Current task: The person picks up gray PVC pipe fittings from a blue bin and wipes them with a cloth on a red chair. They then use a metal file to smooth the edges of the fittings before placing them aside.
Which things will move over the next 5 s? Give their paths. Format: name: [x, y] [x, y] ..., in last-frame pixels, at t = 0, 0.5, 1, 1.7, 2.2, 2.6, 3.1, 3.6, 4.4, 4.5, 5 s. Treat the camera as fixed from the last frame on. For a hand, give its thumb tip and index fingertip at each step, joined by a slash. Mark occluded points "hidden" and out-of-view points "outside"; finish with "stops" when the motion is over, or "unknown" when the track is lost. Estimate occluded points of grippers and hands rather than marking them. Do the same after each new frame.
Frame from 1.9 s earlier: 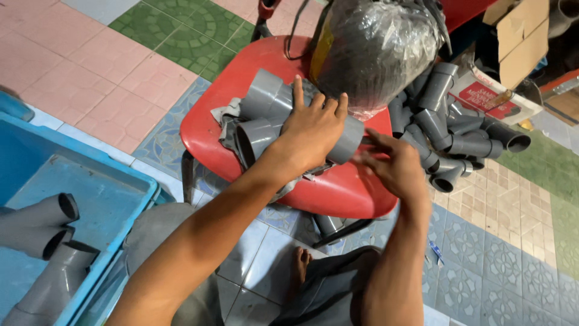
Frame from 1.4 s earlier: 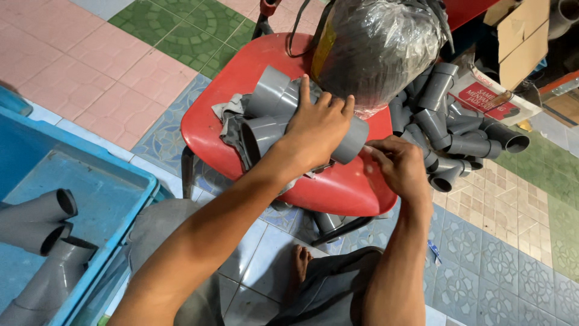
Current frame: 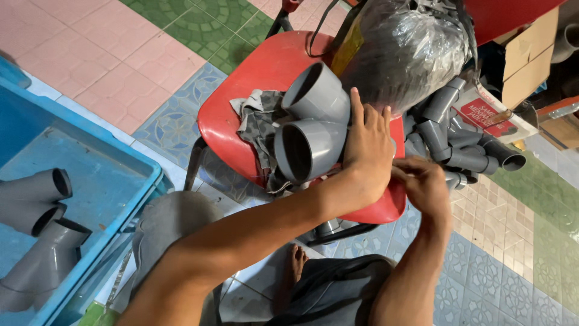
gray PVC Y fitting: [324, 127] [313, 120] [288, 103] [291, 93] [286, 93] [289, 96] [298, 109] [297, 108] [317, 121] [316, 121] [312, 119]
long thin dark abrasive strip: [396, 160] [391, 152] [360, 149] [378, 135] [362, 128] [353, 128] [360, 139] [371, 144] [389, 158] [390, 147] [407, 135]
left hand: [373, 144]/[386, 111] [363, 125]/[370, 99] [303, 146]/[343, 85] [284, 124]/[329, 85] [287, 128]/[327, 86] [297, 136]/[330, 94] [314, 149]/[340, 106] [314, 150]/[338, 109] [336, 165]/[373, 114] [335, 165]/[373, 115] [329, 160]/[367, 110]
right hand: [384, 169]/[385, 163] [390, 157]/[389, 154] [370, 163]/[368, 160] [390, 161]/[388, 159] [368, 149]/[363, 155] [348, 141]/[346, 141] [353, 146]/[353, 143] [386, 158]/[384, 157] [401, 169]/[402, 163] [408, 164]/[405, 163] [453, 141]/[441, 152]

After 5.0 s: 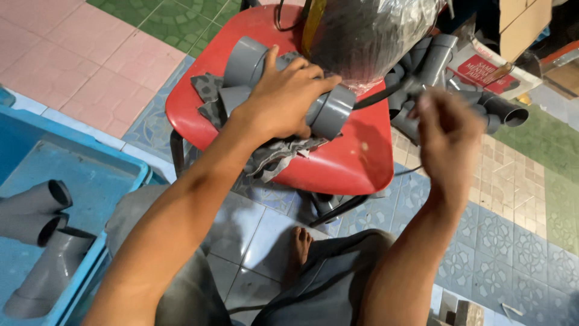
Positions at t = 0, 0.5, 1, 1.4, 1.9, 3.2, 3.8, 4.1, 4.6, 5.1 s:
gray PVC Y fitting: [280, 95] [266, 86] [269, 92] [270, 94] [275, 93] [251, 91] [337, 116] [336, 122] [392, 152] [424, 175]
long thin dark abrasive strip: [375, 97] [349, 116] [344, 114] [342, 124] [339, 116] [212, 47] [221, 67] [277, 91] [294, 106] [304, 110]
left hand: [305, 136]/[336, 77] [289, 127]/[318, 68] [292, 131]/[328, 76] [299, 133]/[324, 74] [197, 39]/[205, 34] [212, 32]/[203, 54] [222, 56]/[206, 72] [262, 62]/[264, 53] [283, 99]/[283, 96] [285, 97]/[278, 99]
right hand: [422, 96]/[412, 110] [374, 132]/[367, 134] [337, 120]/[334, 123] [337, 125]/[337, 127] [332, 122]/[331, 123] [281, 139]/[277, 57] [350, 161]/[350, 94] [319, 96]/[339, 67] [370, 145]/[368, 103] [410, 171]/[417, 123]

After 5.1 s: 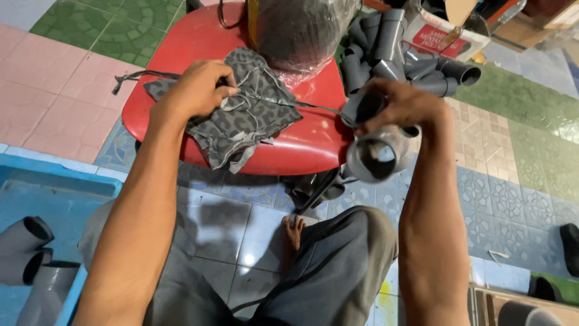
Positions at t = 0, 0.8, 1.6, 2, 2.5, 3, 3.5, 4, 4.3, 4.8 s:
gray PVC Y fitting: [378, 138] [370, 168] hidden hidden hidden hidden hidden hidden hidden hidden
long thin dark abrasive strip: [258, 98] [261, 94] [260, 96] [256, 81] [240, 71] [240, 57] [246, 74] [246, 69] [244, 69] [248, 62]
left hand: [237, 89]/[230, 91] [242, 87]/[230, 94] [243, 86]/[233, 91] [228, 84]/[221, 92] [188, 51]/[177, 62] [170, 45]/[167, 34] [182, 67]/[175, 49] [170, 68]/[168, 48] [171, 71]/[164, 46] [152, 76]/[139, 43]
right hand: [362, 135]/[364, 91] [352, 113]/[358, 116] [336, 106]/[334, 106] [316, 77]/[311, 83] [290, 102]/[296, 107] [294, 77]/[294, 88] [251, 92]/[259, 75] [220, 80]/[230, 63] [213, 67]/[222, 55] [189, 65]/[211, 46]

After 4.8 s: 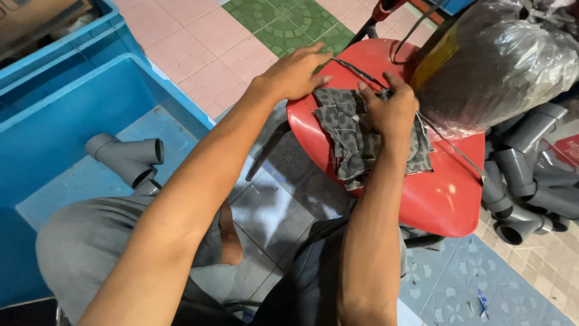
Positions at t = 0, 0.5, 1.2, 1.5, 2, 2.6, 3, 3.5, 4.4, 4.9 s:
gray PVC Y fitting: [147, 188] [147, 188] [147, 188] [118, 214] [141, 214] [151, 205] [139, 183] [171, 140] [379, 121] [386, 121]
gray leopard-print cloth: [355, 136] [355, 136] [355, 136] [355, 136] [355, 136] [355, 136] [355, 136] [355, 136] [355, 136] [365, 164]
long thin dark abrasive strip: [398, 98] [365, 70] stops
left hand: [329, 80]/[331, 51] [244, 68]/[240, 48] [115, 193]/[107, 191] [120, 210]/[118, 207] [119, 214]/[125, 207] [126, 201]/[136, 195] [117, 179]/[128, 159] [131, 147]/[150, 115] [392, 146]/[381, 93] [393, 150]/[390, 80]
right hand: [362, 83]/[385, 74] [285, 77]/[310, 56] [128, 177]/[128, 151] [125, 201]/[128, 199] [143, 202]/[139, 198] [164, 196]/[162, 191] [158, 175]/[148, 160] [188, 151]/[172, 106] [422, 153]/[413, 119] [363, 191]/[391, 146]

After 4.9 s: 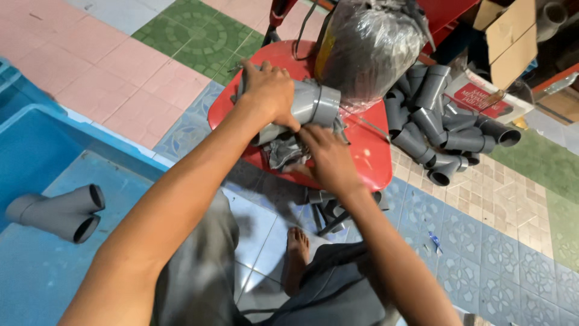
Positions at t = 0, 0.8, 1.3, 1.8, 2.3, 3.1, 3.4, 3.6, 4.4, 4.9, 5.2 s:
gray PVC Y fitting: [291, 109] [284, 97] [278, 101] [278, 101] [288, 102] [287, 101] [293, 105] [290, 109] [281, 113] stops
gray leopard-print cloth: [289, 149] [355, 142] [303, 121] [317, 125] [337, 122] [337, 126] [345, 127] [336, 138] [306, 122] [330, 100] [334, 102]
left hand: [301, 131]/[283, 74] [271, 131]/[308, 96] [283, 113]/[291, 101] [288, 143]/[294, 103] [298, 138]/[301, 92] [298, 136]/[299, 93] [305, 121]/[296, 89] [302, 106]/[283, 88] [275, 114]/[285, 96] [289, 109]/[294, 100] [288, 108]/[294, 97]
right hand: [284, 171]/[297, 128] [403, 144]/[405, 155] [304, 139]/[301, 108] [323, 143]/[329, 125] [336, 135]/[343, 139] [336, 143]/[342, 146] [331, 119]/[342, 133] [332, 143]/[345, 154] [305, 143]/[313, 110] [327, 108]/[335, 89] [329, 106]/[335, 100]

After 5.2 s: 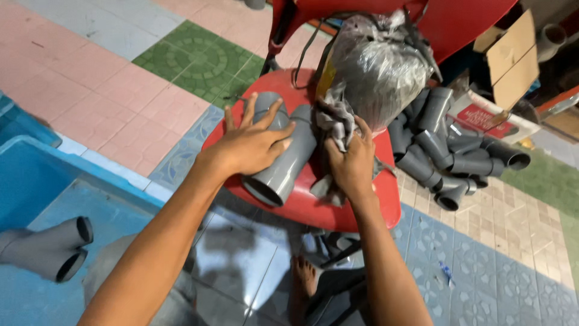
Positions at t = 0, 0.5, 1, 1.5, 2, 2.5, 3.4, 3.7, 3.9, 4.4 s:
gray PVC Y fitting: [282, 152] [272, 151] [275, 146] [285, 143] [300, 141] [281, 151] [261, 150] [270, 152] [254, 145] [253, 140]
gray leopard-print cloth: [335, 127] [311, 144] [302, 163] [346, 165] [356, 167] [319, 148] [293, 156] [319, 148] [288, 158] [283, 160]
left hand: [285, 145]/[292, 131] [275, 149]/[289, 126] [277, 150]/[289, 135] [313, 148]/[301, 118] [327, 153]/[293, 103] [298, 135]/[284, 116] [264, 126]/[268, 137] [271, 134]/[262, 137] [263, 132]/[243, 121] [255, 142]/[238, 121]
right hand: [330, 140]/[336, 134] [295, 180]/[314, 146] [288, 203]/[306, 159] [353, 149]/[346, 166] [367, 149]/[360, 169] [306, 172]/[315, 154] [281, 193]/[285, 160] [308, 150]/[310, 163] [274, 201]/[277, 165] [272, 202]/[277, 160]

